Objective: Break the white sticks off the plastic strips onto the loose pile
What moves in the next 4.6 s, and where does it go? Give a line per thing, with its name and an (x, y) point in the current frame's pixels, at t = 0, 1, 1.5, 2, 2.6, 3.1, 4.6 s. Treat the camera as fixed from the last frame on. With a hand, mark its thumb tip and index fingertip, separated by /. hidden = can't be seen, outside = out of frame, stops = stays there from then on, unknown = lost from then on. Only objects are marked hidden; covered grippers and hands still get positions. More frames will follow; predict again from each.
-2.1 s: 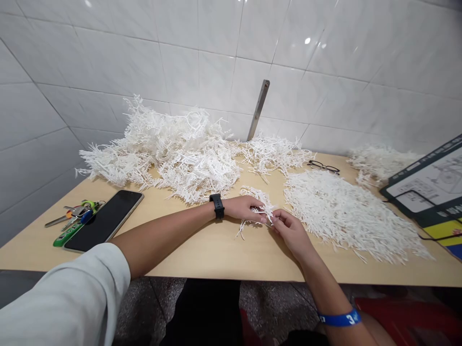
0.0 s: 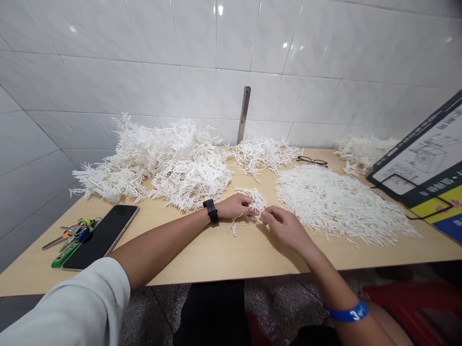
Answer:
small tangle of white plastic strips with sticks: (253, 204) (246, 190) (251, 198) (253, 201) (252, 199) (251, 199) (256, 201)
left hand: (262, 214)/(252, 218) (242, 176)/(242, 192) (258, 199)/(248, 207) (260, 215)/(251, 219) (262, 200)/(248, 209) (258, 196)/(247, 206) (261, 213)/(250, 216)
right hand: (265, 211)/(264, 218) (277, 226)/(270, 211) (274, 205)/(270, 203) (258, 216)/(261, 225) (289, 208)/(282, 207) (255, 224)/(258, 240) (270, 204)/(268, 209)

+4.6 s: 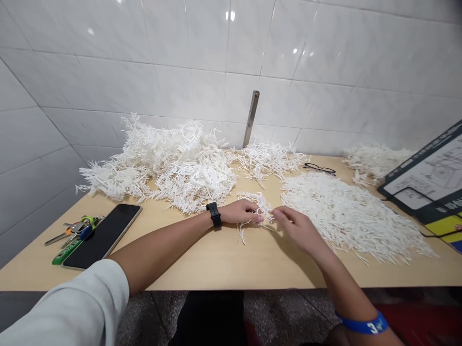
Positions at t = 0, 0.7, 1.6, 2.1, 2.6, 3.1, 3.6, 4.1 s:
small tangle of white plastic strips with sticks: (260, 209) (259, 207) (258, 211) (261, 220) (265, 215) (258, 212) (261, 216) (259, 221)
left hand: (265, 222)/(253, 223) (265, 222)/(256, 226) (263, 211)/(265, 212) (266, 213)/(262, 212) (265, 216)/(264, 214) (259, 209)/(259, 211) (258, 204)/(260, 204) (250, 205)/(262, 203)
right hand: (275, 212)/(272, 217) (266, 214)/(265, 223) (260, 216)/(260, 226) (264, 217)/(266, 227) (270, 214)/(269, 221) (266, 215)/(265, 215) (265, 217)/(264, 215) (266, 225)/(265, 213)

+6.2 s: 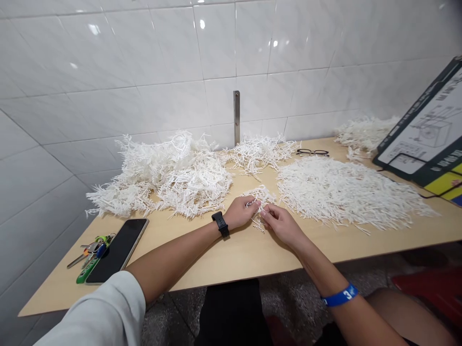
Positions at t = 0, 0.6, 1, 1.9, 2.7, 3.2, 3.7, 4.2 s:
small tangle of white plastic strips with sticks: (260, 202) (259, 202) (258, 202) (257, 203) (259, 213) (259, 216) (250, 208) (254, 211)
left hand: (262, 202)/(251, 212) (259, 197)/(254, 207) (253, 190)/(250, 200) (251, 190)/(251, 199) (263, 197)/(257, 208) (257, 193)/(254, 204) (240, 174)/(251, 185) (247, 182)/(249, 184)
right hand: (259, 212)/(266, 221) (269, 203)/(270, 211) (263, 220)/(260, 231) (271, 217)/(270, 225) (264, 198)/(266, 212) (308, 181)/(298, 173) (272, 214)/(269, 215) (279, 209)/(275, 214)

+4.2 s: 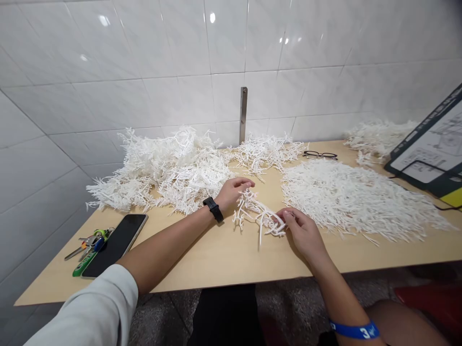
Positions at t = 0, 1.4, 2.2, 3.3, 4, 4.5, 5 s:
small tangle of white plastic strips with sticks: (256, 213) hidden (273, 228) (268, 242) (271, 240) (270, 235) (268, 232)
left hand: (250, 182)/(252, 185) (283, 223)/(288, 214) (275, 226)/(269, 230) (278, 242)/(273, 246) (277, 236)/(271, 240) (278, 230)/(270, 235) (275, 226)/(268, 232)
right hand: (282, 213)/(277, 218) (276, 224)/(269, 222) (280, 221)/(277, 219) (276, 239)/(284, 253) (283, 233)/(289, 242) (309, 237)/(303, 240) (268, 234)/(276, 235)

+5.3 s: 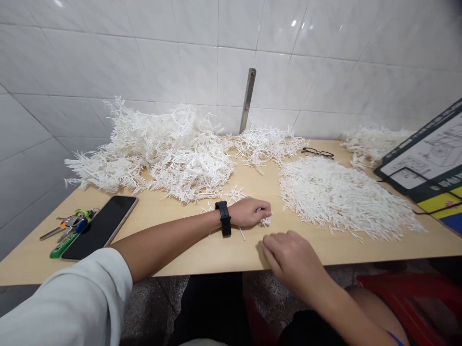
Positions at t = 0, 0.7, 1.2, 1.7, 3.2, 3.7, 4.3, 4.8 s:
small tangle of white plastic strips with sticks: (265, 220) (265, 228) (266, 228) (268, 224) (264, 221) (255, 198) (261, 209) (257, 203)
left hand: (273, 216)/(265, 221) (272, 223)/(265, 227) (273, 222)/(266, 226) (275, 218)/(267, 224) (273, 214)/(265, 220) (266, 194)/(257, 202) (266, 202)/(259, 210) (265, 199)/(257, 207)
right hand: (264, 244)/(270, 258) (271, 231)/(278, 245) (276, 237)/(287, 240) (269, 227)/(275, 237) (270, 220)/(269, 229) (280, 224)/(285, 237) (287, 213)/(282, 207) (269, 231)/(277, 249)

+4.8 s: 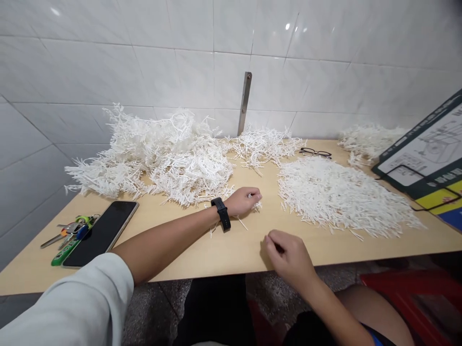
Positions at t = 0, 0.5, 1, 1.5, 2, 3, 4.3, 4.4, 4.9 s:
small tangle of white plastic strips with sticks: (257, 205) (259, 207) (259, 208) (257, 206) (248, 193) (245, 207) (247, 201) (248, 203) (246, 208)
left hand: (265, 200)/(257, 208) (268, 200)/(260, 208) (264, 194)/(257, 202) (267, 194)/(258, 199) (256, 184)/(251, 191) (265, 191)/(255, 196) (255, 184)/(248, 193) (257, 184)/(250, 195) (260, 188)/(252, 198)
right hand: (270, 232)/(278, 250) (261, 205)/(262, 222) (264, 222)/(274, 233) (263, 203)/(264, 212) (266, 216)/(268, 233) (252, 196)/(255, 212) (283, 204)/(282, 212) (289, 198)/(283, 199) (248, 210)/(257, 224)

